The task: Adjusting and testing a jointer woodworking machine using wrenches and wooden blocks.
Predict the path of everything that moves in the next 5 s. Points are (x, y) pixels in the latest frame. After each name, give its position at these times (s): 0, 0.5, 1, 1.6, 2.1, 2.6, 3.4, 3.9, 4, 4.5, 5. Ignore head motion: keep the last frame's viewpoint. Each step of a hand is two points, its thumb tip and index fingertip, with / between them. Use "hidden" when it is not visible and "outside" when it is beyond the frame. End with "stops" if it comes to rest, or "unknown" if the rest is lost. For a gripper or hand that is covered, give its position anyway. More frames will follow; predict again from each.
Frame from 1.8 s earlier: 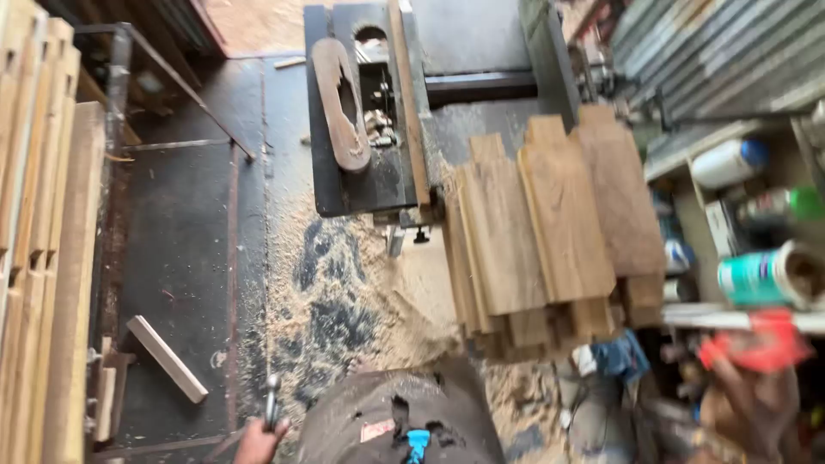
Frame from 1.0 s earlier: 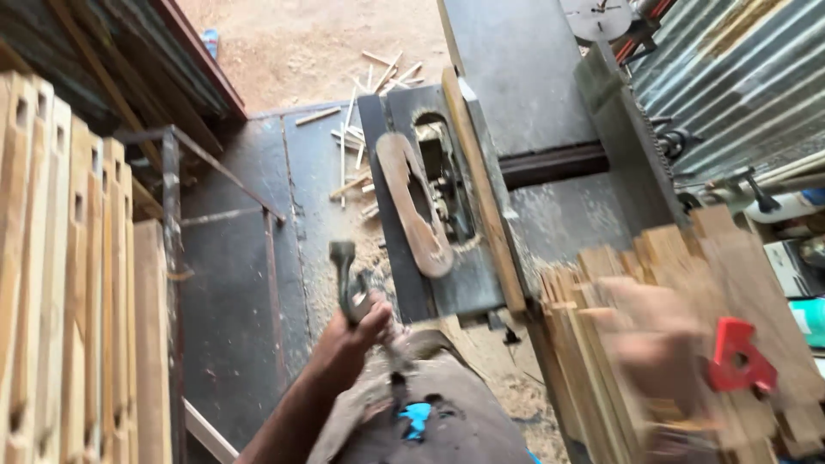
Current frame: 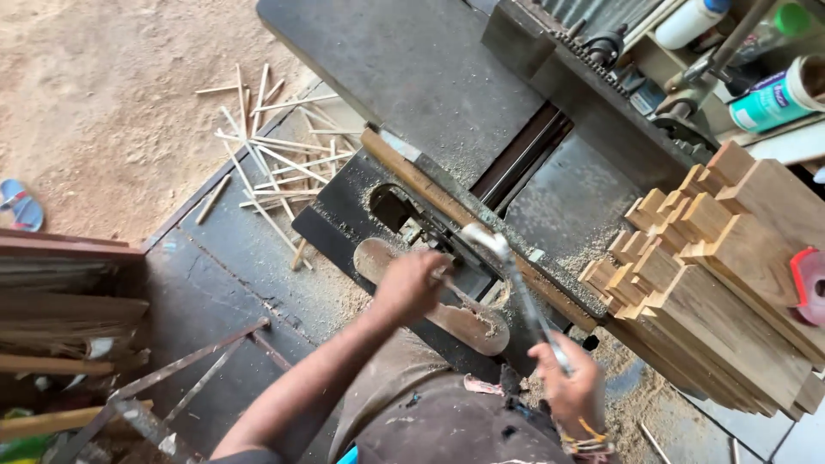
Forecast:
L-shaped socket wrench: (522, 296) (557, 236) (543, 190) (526, 194) (548, 201) (561, 202) (579, 223) (554, 113) (527, 120) (494, 113) (469, 125)
silver open-end wrench: (534, 309) (570, 248) (557, 198) (545, 201) (573, 193) (626, 178) (683, 209) (778, 246) (757, 246) (706, 233) (670, 240)
left hand: (443, 282)/(446, 269) (415, 230)/(422, 233) (437, 254)/(442, 250) (438, 252)/(444, 251) (443, 254)/(447, 252) (444, 254)/(443, 252) (555, 227)/(548, 226) (535, 155)/(536, 156) (525, 155)/(524, 154) (501, 153)/(500, 154) (494, 162)/(491, 155)
right hand: (537, 351)/(536, 335) (589, 278)/(592, 257) (581, 213)/(575, 194) (564, 216)/(556, 205) (596, 212)/(587, 193) (650, 210)/(645, 186) (702, 249)/(706, 235) (802, 303)/(803, 294) (787, 301)/(786, 294) (733, 280)/(733, 279) (697, 290)/(702, 285)

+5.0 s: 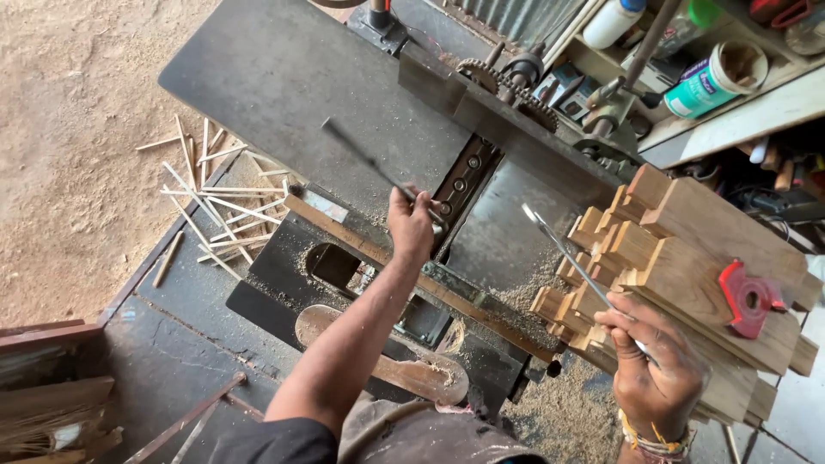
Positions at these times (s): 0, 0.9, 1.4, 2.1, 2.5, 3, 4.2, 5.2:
L-shaped socket wrench: (382, 173) (378, 180) (338, 182) (451, 227) stops
silver open-end wrench: (580, 272) (530, 282) (473, 310) (398, 289) (367, 281) (403, 305) hidden hidden
left hand: (423, 194)/(419, 188) (424, 193)/(418, 193) (388, 193)/(392, 192) (264, 307)/(270, 297) (255, 360)/(262, 349) (367, 286)/(343, 227) (442, 239)/(465, 242) (371, 273)/(390, 269)
right hand: (610, 321)/(614, 316) (564, 325)/(562, 317) (508, 332)/(505, 320) (329, 241)/(330, 235) (380, 281)/(388, 280) (430, 318)/(434, 315) (342, 268)/(345, 246) (379, 287)/(369, 291)

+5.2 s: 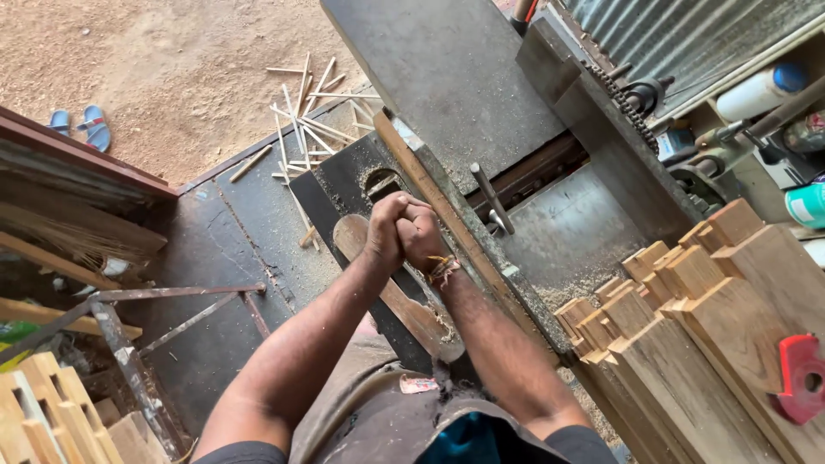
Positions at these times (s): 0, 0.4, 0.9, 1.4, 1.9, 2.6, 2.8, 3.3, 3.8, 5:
silver open-end wrench: hidden hidden outside (492, 411) (435, 344) (410, 302) stops
oval wooden insert plate: (398, 291) (398, 291) (394, 285) (368, 234) (338, 215) (351, 218) stops
left hand: (402, 200)/(420, 207) (465, 292)/(473, 290) (447, 339)/(462, 310) (372, 274)/(412, 260) (405, 251)/(398, 208) (421, 239)/(410, 230) (432, 248)/(412, 240) (436, 248)/(417, 239) (436, 245)/(423, 236) (438, 246)/(416, 239)
right hand: (403, 220)/(392, 221) (462, 312)/(446, 300) outside (572, 414)/(546, 426) (464, 341)/(465, 354) (433, 273)/(425, 278) (433, 269)/(426, 274) unknown

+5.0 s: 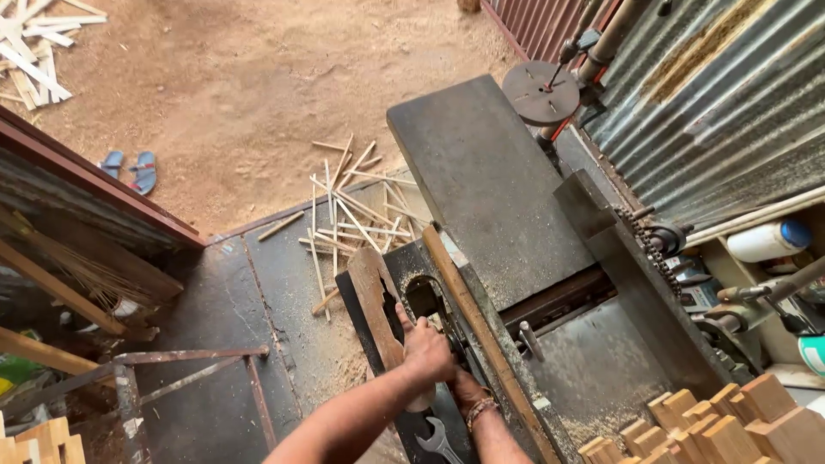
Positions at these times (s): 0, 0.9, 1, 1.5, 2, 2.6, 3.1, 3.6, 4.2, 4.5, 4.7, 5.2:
red and black circular saw blade: hidden hidden hidden hidden hidden hidden hidden hidden (435, 364) (450, 388) (507, 415) outside
left hand: (452, 364)/(430, 350) (450, 365)/(425, 350) (450, 363)/(428, 342) (448, 366)/(426, 349) (445, 382)/(427, 346) (449, 371)/(430, 339) (449, 365)/(426, 321) (396, 364)/(380, 313) outside outside (343, 419)/(377, 393) unknown
right hand: (435, 363)/(432, 356) (438, 360)/(426, 357) (440, 357)/(424, 356) (433, 363)/(427, 359) (452, 406)/(447, 395) (468, 394)/(467, 384) (458, 381)/(468, 370) (447, 364)/(453, 373) (447, 382)/(452, 390) (470, 415)/(476, 426) outside outside

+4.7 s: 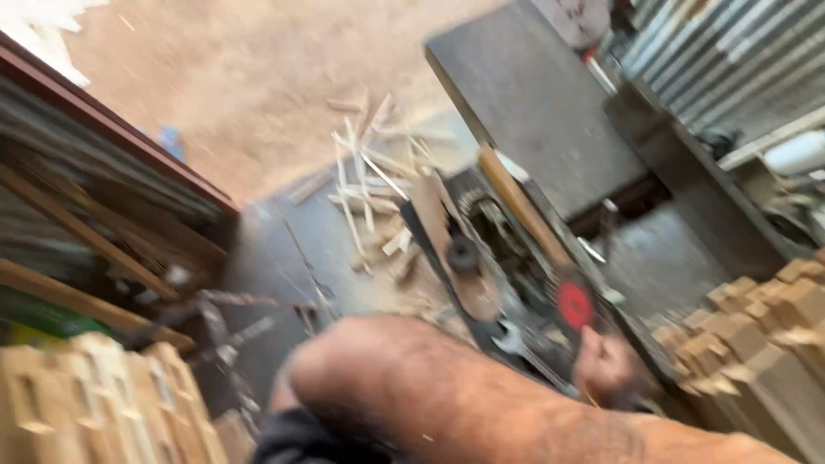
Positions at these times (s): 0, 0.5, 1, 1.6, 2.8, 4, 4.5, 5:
red and black circular saw blade: (575, 304) (606, 350) (586, 377) (598, 379) outside outside outside hidden
left hand: (483, 254)/(509, 232) (486, 445)/(565, 389) (536, 363)/(566, 343) (503, 352)/(511, 347) (612, 384)/(615, 376) outside unknown
right hand: (594, 345)/(601, 362) (616, 385)/(613, 403) (591, 412)/(587, 430) (626, 413)/(621, 422) outside outside outside outside

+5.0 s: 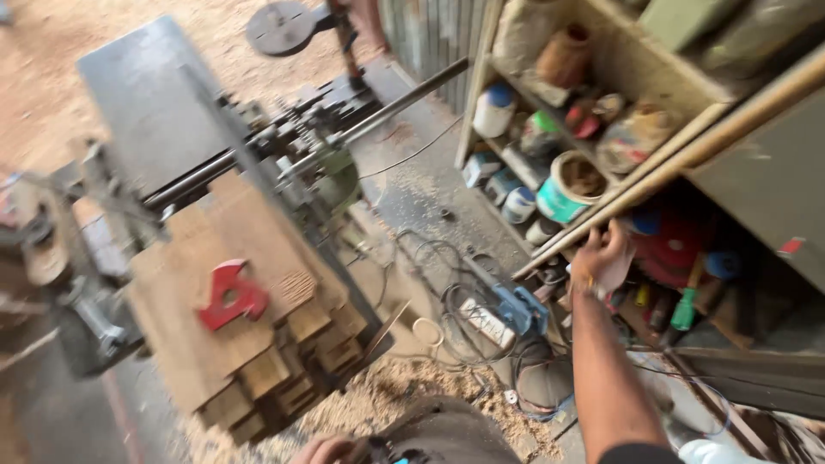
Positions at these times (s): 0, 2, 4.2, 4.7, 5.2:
red three-wing cutter head: (231, 295) hidden hidden (175, 182) hidden
right hand: (596, 231)/(612, 223) (153, 205)/(147, 198) unknown

